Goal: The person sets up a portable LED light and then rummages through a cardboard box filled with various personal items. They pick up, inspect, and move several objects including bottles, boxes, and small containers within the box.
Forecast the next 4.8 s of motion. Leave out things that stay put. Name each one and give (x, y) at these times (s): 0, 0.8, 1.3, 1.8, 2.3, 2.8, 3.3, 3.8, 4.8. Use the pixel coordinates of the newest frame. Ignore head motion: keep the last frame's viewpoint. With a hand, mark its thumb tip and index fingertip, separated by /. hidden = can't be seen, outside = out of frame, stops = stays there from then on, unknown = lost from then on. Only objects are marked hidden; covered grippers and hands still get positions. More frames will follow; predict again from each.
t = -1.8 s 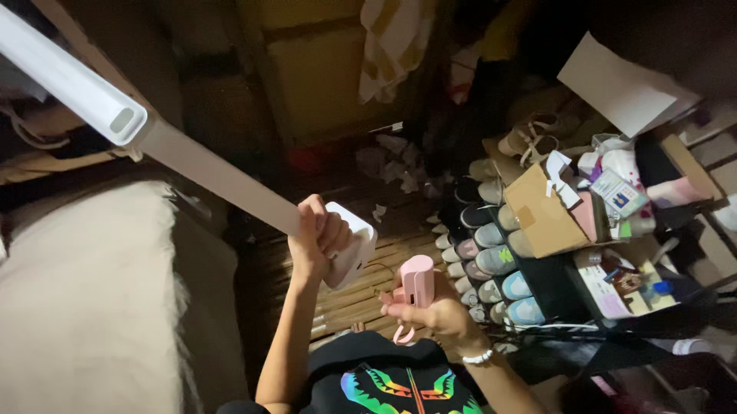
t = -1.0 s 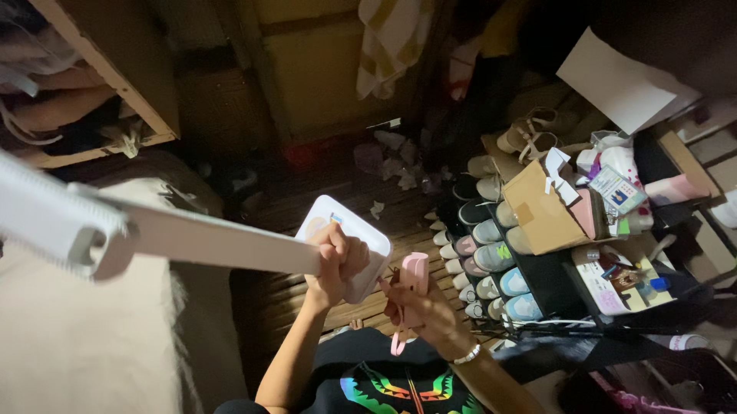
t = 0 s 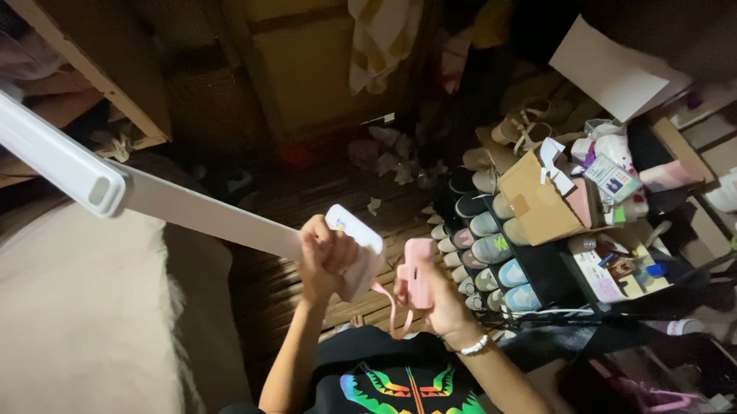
white folding LED lamp: (190, 209) (167, 221) (157, 254) (148, 324) (145, 330) (144, 358) (135, 300) (224, 204) (231, 206)
pink power bank with strap cable: (419, 274) (453, 272) (450, 275) (445, 277) (445, 277) (443, 280) (448, 275) (462, 276) (448, 270)
left hand: (302, 236)/(324, 256) (276, 240)/(302, 258) (285, 271)/(314, 284) (284, 316)/(319, 321) (281, 321)/(316, 323) (288, 336)/(321, 335) (281, 292)/(312, 299) (309, 243)/(336, 260) (323, 246)/(339, 263)
right hand: (421, 256)/(403, 266) (483, 256)/(443, 256) (471, 243)/(438, 259) (468, 246)/(436, 269) (460, 252)/(433, 263) (462, 273)/(430, 266) (472, 272)/(451, 258) (496, 257)/(459, 245) (479, 248)/(437, 245)

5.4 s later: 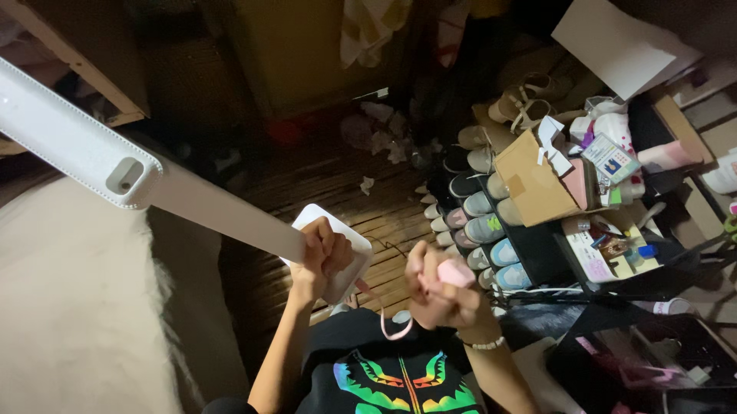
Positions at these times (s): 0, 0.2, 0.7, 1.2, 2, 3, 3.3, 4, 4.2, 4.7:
white folding LED lamp: (210, 207) (230, 213) (368, 192) (424, 212) (453, 231) (558, 342) (540, 357) (526, 360) (525, 358) (625, 357)
pink power bank with strap cable: (453, 276) (407, 306) (408, 331) hidden hidden outside stops
left hand: (308, 244)/(326, 254) (321, 249)/(333, 259) (378, 263)/(385, 256) (403, 232)/(385, 229) (424, 270)/(409, 272) (556, 403)/(533, 394) (550, 401)/(528, 393) (534, 394)/(516, 389) (531, 391)/(514, 387) outside/(598, 402)
right hand: (428, 311)/(421, 305) (386, 326)/(373, 306) (364, 309)/(370, 306) (363, 359)/(361, 356) outside outside outside outside outside outside

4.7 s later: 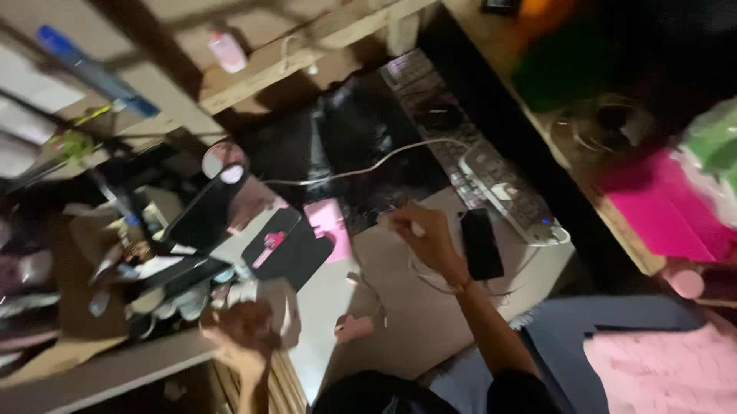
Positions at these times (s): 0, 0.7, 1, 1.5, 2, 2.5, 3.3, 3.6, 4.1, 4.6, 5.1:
white folding LED lamp: (127, 363) outside outside (198, 324) (316, 230) (346, 229) (341, 247) (343, 239) (345, 230) (358, 222) (358, 222)
thin white charging cable: (417, 265) (379, 254) (376, 256) (387, 244) (408, 219) (397, 213) (409, 231) stops
left hand: (232, 323)/(233, 316) (216, 363)/(254, 341) (231, 352)/(261, 337) (276, 289)/(287, 287) (345, 262)/(329, 248) (362, 243)/(344, 223) (352, 268)/(301, 236) (318, 227)/(315, 230) (343, 259)/(304, 221) (216, 354)/(195, 344) outside
right hand: (392, 227)/(394, 219) (347, 320)/(341, 309) (342, 330)/(331, 316) (337, 300)/(335, 295) (355, 269)/(354, 268) (361, 242)/(363, 237) (314, 296)/(313, 270) (313, 299)/(318, 285) (312, 298)/(308, 272) (238, 314)/(242, 321) (97, 413)/outside

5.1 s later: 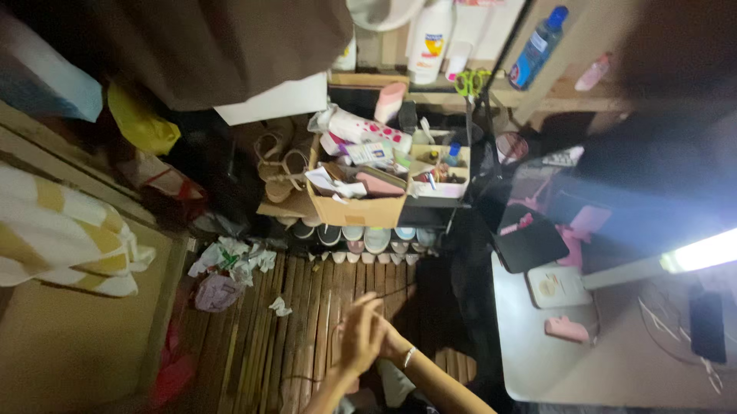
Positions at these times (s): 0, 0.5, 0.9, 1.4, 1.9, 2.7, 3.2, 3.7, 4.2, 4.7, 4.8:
plastic-wrapped white bottle with pink dots: (368, 131) (368, 131) (368, 131) (368, 131) (368, 131) (400, 104) (427, 153) (445, 139) (375, 100) (316, 109) (312, 109)
bunch of ID cards in plastic holders: (373, 155) (373, 155) (373, 155) (373, 155) (373, 155) (396, 171) (409, 180) (417, 175) stops
small white and pink box: hidden hidden hidden hidden hidden (332, 126) (332, 126) (356, 119) hidden hidden hidden
pale pink lotion bottle: (389, 102) (389, 102) (389, 102) (389, 102) (389, 102) (389, 102) (389, 102) (389, 102) (389, 102) (369, 104) (367, 117)
left hand: (381, 317)/(376, 303) (361, 243)/(356, 225) (404, 230)/(411, 212) (366, 147)/(363, 131) (360, 134)/(365, 137) (401, 153)/(401, 129) (400, 181)/(401, 163) (355, 124)/(349, 112) (333, 128)/(335, 139) (347, 181)/(343, 161) (336, 195)/(343, 173)
right hand: (369, 311)/(347, 318) (398, 226)/(362, 240) (414, 196)/(378, 202) (391, 184)/(398, 170) (402, 171)/(414, 149) (414, 164)/(435, 140) (468, 167)/(475, 156) (508, 151)/(512, 146) (406, 85)/(412, 82) (318, 99)/(327, 85) (313, 102)/(323, 88)

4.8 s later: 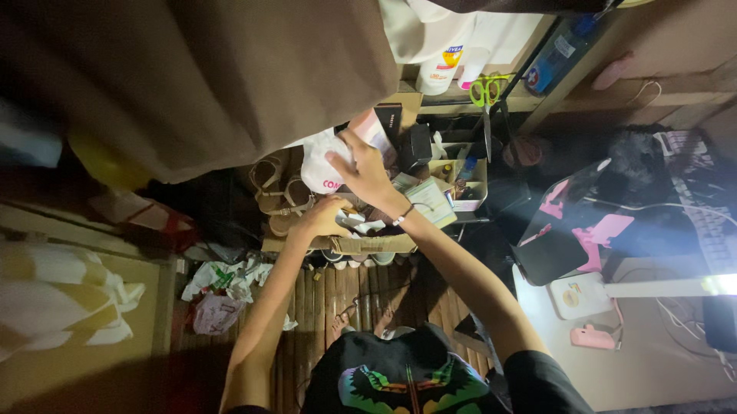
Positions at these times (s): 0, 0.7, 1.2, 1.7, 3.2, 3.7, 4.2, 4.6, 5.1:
white folding LED lamp: (668, 289) (668, 289) (668, 289) (668, 289) (701, 321) (703, 309) stops
plastic-wrapped white bottle with pink dots: (325, 161) (374, 193) (337, 178) (326, 186) (297, 201) (298, 192) (307, 210) (318, 225) (331, 228)
pink wallet: (402, 221) (450, 227) (485, 231) (604, 383) (600, 369) stops
bunch of ID cards in plastic holders: (431, 202) (431, 202) (431, 202) (431, 202) (431, 202) (420, 203) (483, 165) (546, 247) (527, 334)
left hand: (346, 235)/(352, 210) (365, 215)/(360, 170) (348, 199)/(334, 177) (343, 203)/(331, 182) (322, 216)/(308, 215) (328, 207)/(322, 200) (337, 215)/(321, 209) (335, 231)/(317, 226) (334, 249)/(317, 251)
right hand: (326, 153)/(335, 134) (382, 220)/(399, 194) (451, 241)/(476, 219) (579, 388)/(600, 398) (675, 309)/(698, 314) (450, 230)/(460, 210) (519, 162)/(524, 158) (580, 259)/(595, 251) (548, 337)/(552, 336)

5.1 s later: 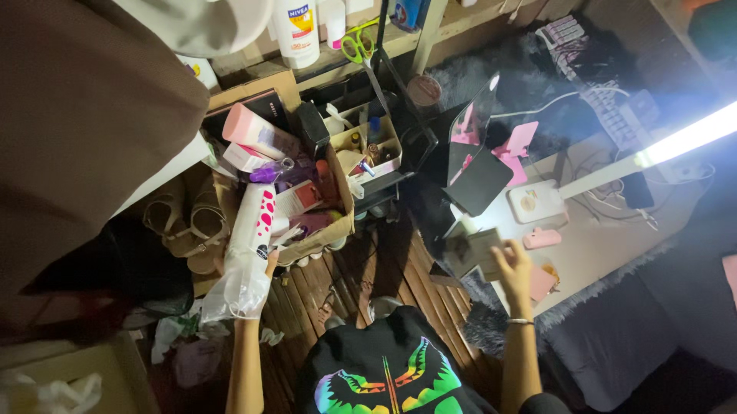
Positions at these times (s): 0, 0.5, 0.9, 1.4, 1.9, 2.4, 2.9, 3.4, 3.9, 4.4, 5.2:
bunch of ID cards in plastic holders: (478, 253) (379, 214) hidden hidden hidden hidden hidden hidden hidden hidden hidden
small white and orange tube: hidden hidden hidden hidden hidden hidden (348, 151) (346, 92) (335, 108) (345, 137) hidden
left hand: (269, 256)/(252, 265) (262, 292)/(240, 284) (252, 332)/(226, 331) (295, 294)/(288, 290) (298, 295)/(290, 287) (298, 308)/(291, 301) (301, 319)/(295, 309) (298, 319)/(292, 314) stops
right hand: (494, 250)/(497, 247) (378, 204)/(378, 205) (345, 212)/(344, 215) (376, 213)/(375, 214) (448, 183)/(440, 179) (358, 169)/(350, 161) (358, 138)/(351, 138) (363, 78)/(357, 77) (348, 87)/(343, 88) (350, 114)/(346, 113) (363, 167)/(366, 156)

